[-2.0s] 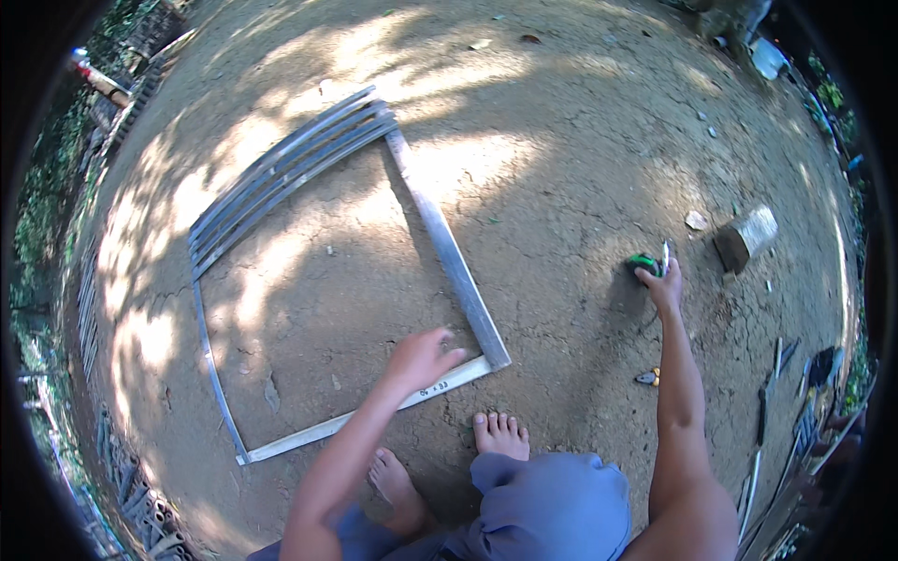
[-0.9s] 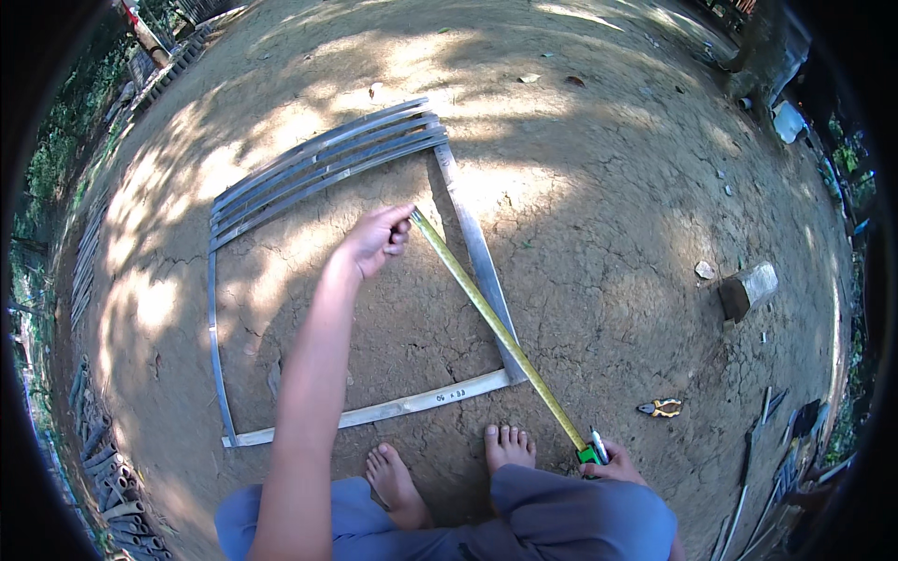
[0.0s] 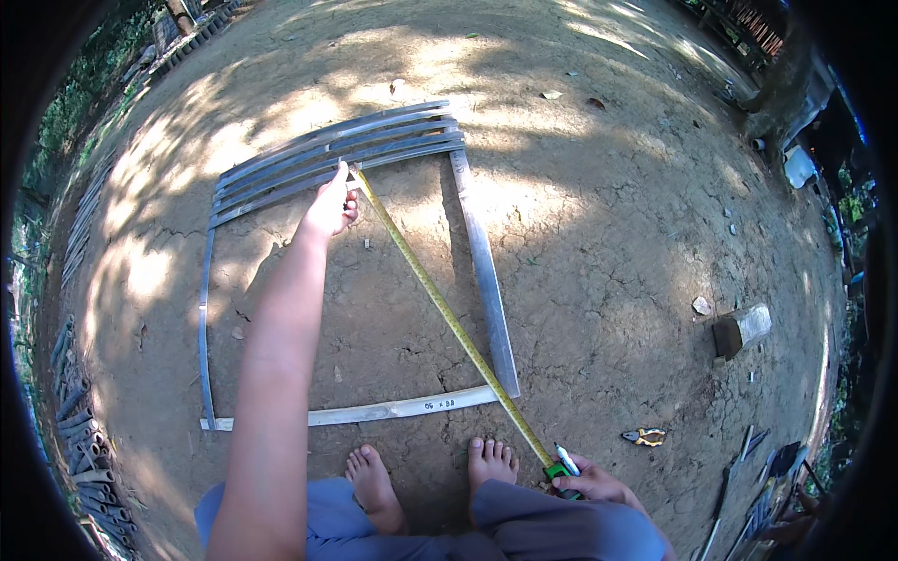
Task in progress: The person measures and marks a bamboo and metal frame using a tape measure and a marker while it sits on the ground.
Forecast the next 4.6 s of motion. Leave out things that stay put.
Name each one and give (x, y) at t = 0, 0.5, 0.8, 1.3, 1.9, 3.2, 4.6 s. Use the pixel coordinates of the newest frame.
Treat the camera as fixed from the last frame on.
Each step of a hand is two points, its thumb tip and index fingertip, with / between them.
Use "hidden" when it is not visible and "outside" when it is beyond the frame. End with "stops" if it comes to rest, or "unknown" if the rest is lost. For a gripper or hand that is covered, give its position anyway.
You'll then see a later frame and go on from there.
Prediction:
green tape measure: (561, 478) (524, 352) (502, 305) (497, 295) (498, 296) (510, 309) (530, 413)
white marker pen: (567, 460) (530, 321) (509, 277) (503, 267) (504, 266) (519, 281) (548, 395)
left hand: (346, 162)/(354, 183) (464, 277)/(470, 292) (479, 272)/(483, 289) (481, 250)/(479, 261) (482, 250)/(481, 260) stops
right hand: (554, 483)/(549, 465) (515, 325)/(512, 325) (496, 276)/(491, 287) (488, 266)/(487, 277) (490, 266)/(489, 278) (513, 277)/(501, 291) (529, 400)/(529, 397)

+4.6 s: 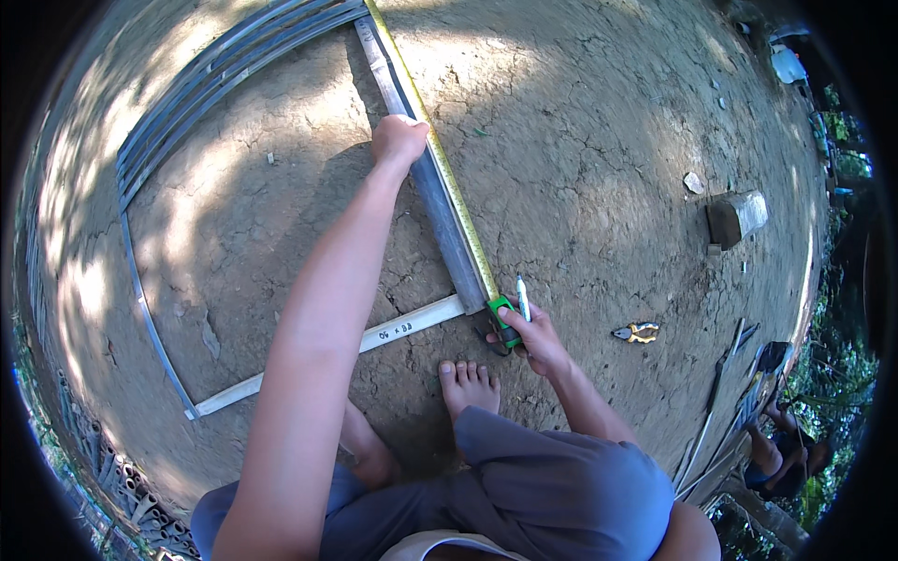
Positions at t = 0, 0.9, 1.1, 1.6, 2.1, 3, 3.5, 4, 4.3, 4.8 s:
green tape measure: (505, 323) (502, 332) (503, 332) (499, 332) (499, 331) (495, 346) hidden hidden hidden hidden
white marker pen: (523, 299) (523, 315) (521, 316) (515, 317) (514, 306) (493, 301) stops
left hand: (424, 125)/(415, 132) (487, 304)/(488, 326) (489, 301)/(491, 323) (486, 300)/(485, 316) stops
right hand: (502, 311)/(502, 301) (496, 326)/(504, 323) (495, 327)/(506, 327) (498, 326)/(507, 330) (518, 313)/(522, 312) (504, 310)/(510, 315) (500, 311)/(506, 316) stops

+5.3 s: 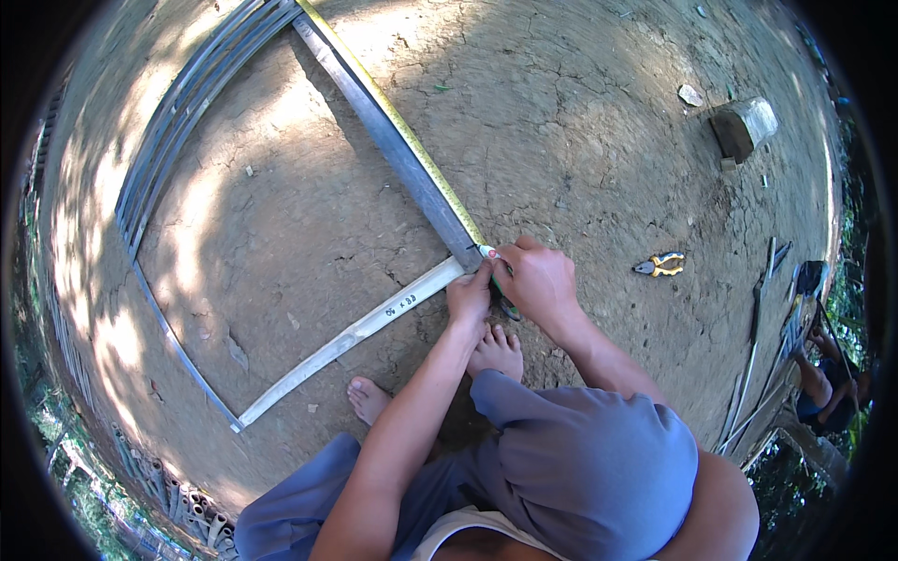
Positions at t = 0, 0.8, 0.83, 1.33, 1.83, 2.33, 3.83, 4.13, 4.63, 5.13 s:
green tape measure: (501, 297) (513, 282) (511, 281) (527, 252) (577, 231) (590, 239) stops
white marker pen: (488, 252) (514, 277) (511, 277) (531, 257) (586, 239) (533, 289) (513, 339) (498, 263) (470, 241) (488, 227)
left hand: (487, 256)/(491, 282) (494, 252)/(504, 269) (494, 252)/(504, 269) (511, 269)/(512, 276) (519, 280)/(515, 265) (493, 262)/(494, 250) (519, 298)/(513, 307) (446, 271)/(436, 271) (194, 426)/(199, 428) (225, 397)/(230, 398)
right hand: (501, 260)/(511, 261) (506, 283)/(518, 276) (506, 283)/(517, 275) (527, 258)/(539, 249) (569, 243)/(594, 240) (548, 287)/(551, 273) (537, 306)/(534, 291) (514, 254)/(515, 245) (493, 230)/(496, 226) (518, 216)/(516, 212)

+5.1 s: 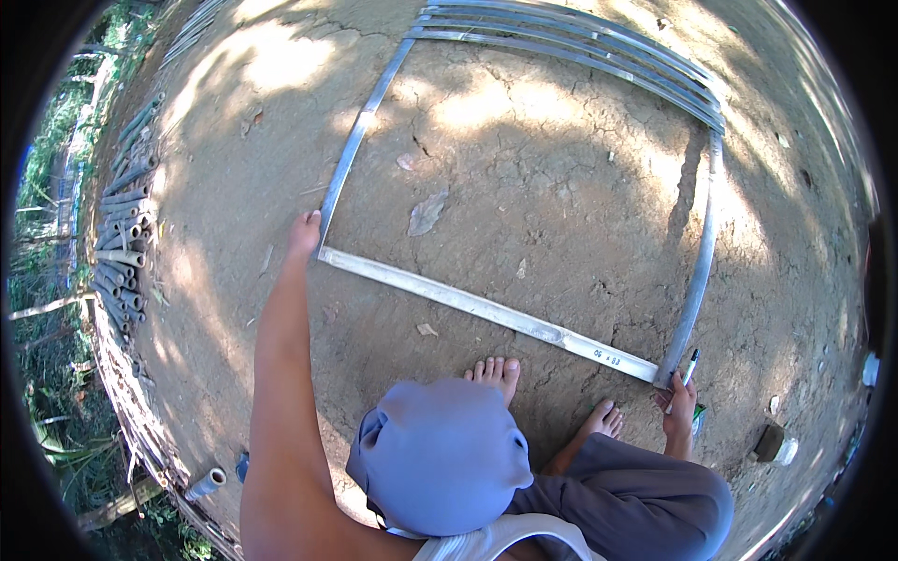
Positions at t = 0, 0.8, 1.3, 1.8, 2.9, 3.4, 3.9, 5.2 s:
green tape measure: (697, 418) (697, 418) (697, 418) (697, 418) (697, 418) (693, 413) (643, 384) (740, 360)
white marker pen: (689, 372) (701, 392) (697, 395) (633, 405) (620, 402) (704, 406) stops
left hand: (318, 212)/(315, 217) (297, 180)/(305, 193) (316, 224)/(322, 239) (355, 271)/(336, 258) (513, 413)/(508, 395) (480, 373)/(468, 361) (635, 374)/(628, 367) (325, 275)/(329, 278)
right hand: (677, 375)/(674, 371) (711, 381)/(700, 375) (704, 382)/(696, 373) (627, 409)/(627, 405) (615, 415)/(624, 408) (685, 414)/(706, 410) (635, 395)/(647, 362) (730, 365)/(735, 351)

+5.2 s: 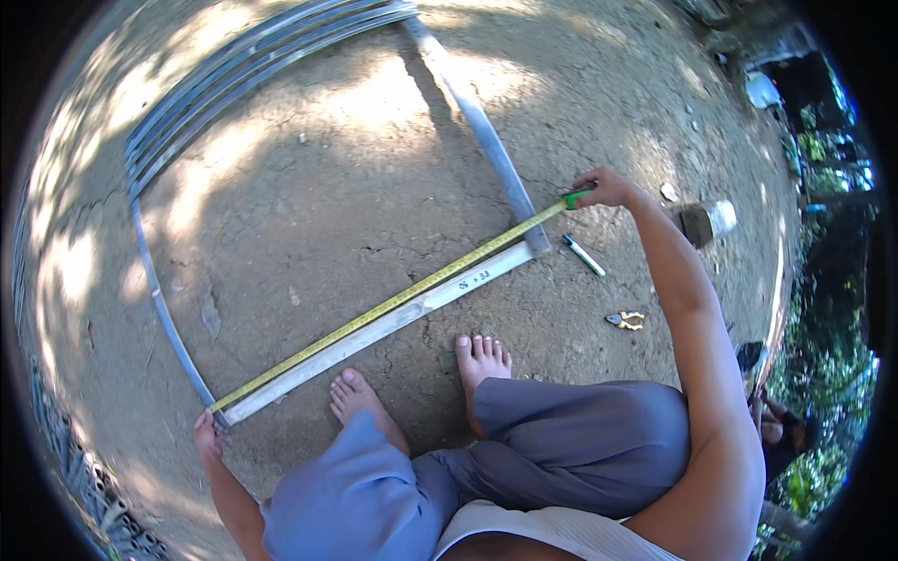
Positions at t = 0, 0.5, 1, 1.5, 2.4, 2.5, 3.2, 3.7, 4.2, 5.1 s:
green tape measure: (578, 196) (554, 214) (551, 214) (550, 218) (555, 218) (549, 217) (535, 223) (475, 284) (556, 197) (515, 233)
left hand: (208, 408)/(213, 408) (201, 409)/(205, 409) (204, 407)/(208, 408) (203, 405)/(208, 406) (205, 403)/(210, 405) (205, 405)/(210, 407) (200, 417)/(205, 417) (326, 350)/(331, 348) (299, 393)/(312, 387) (252, 376)/(253, 376)
right hand: (578, 206)/(577, 189) (552, 226)/(553, 209) (547, 228)/(548, 207) (548, 215)/(549, 205) (550, 223)/(555, 205) (544, 225)/(547, 206) (534, 229)/(539, 209) (504, 265)/(507, 233) (546, 175)/(551, 194) (516, 207)/(519, 219)

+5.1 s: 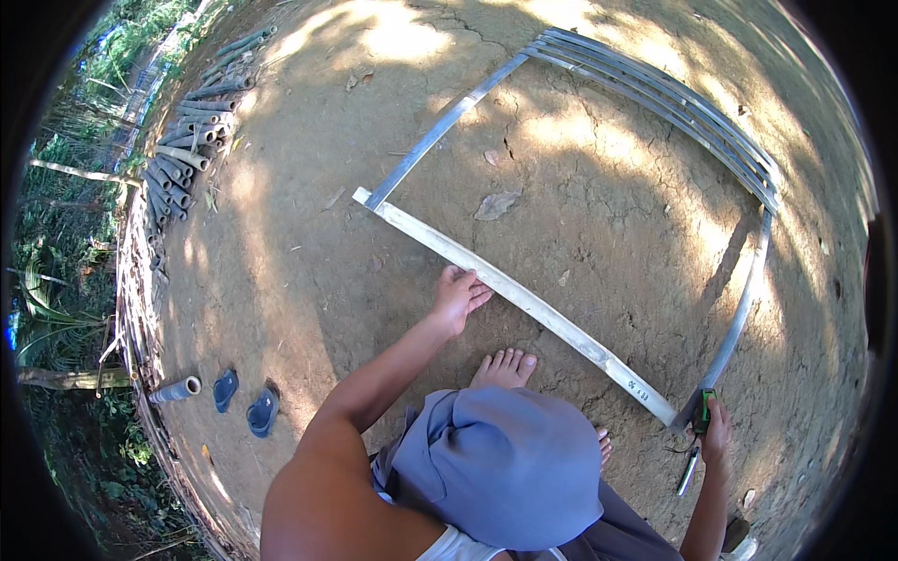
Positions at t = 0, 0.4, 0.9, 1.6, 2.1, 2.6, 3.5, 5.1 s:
bamboo slat frame: (673, 121) (668, 100) (651, 102) (581, 108) (521, 164) stops
green tape measure: (703, 410) (650, 367) (649, 365) (668, 380) (611, 374) (625, 402) (661, 433) (655, 320)
left hand: (473, 271)/(469, 270) (415, 172)/(409, 164) (619, 319)/(614, 289) (405, 275)/(414, 251) (546, 344)/(548, 328) (579, 341)/(576, 338) (510, 155)/(499, 157) (515, 275)/(500, 237)
right hand: (713, 397)/(703, 405) (662, 349)/(643, 353) (665, 350)/(646, 350) (685, 366)/(668, 370) (607, 382)/(619, 366) (609, 414)/(623, 386) (660, 422)/(654, 417) (656, 294)/(650, 298)

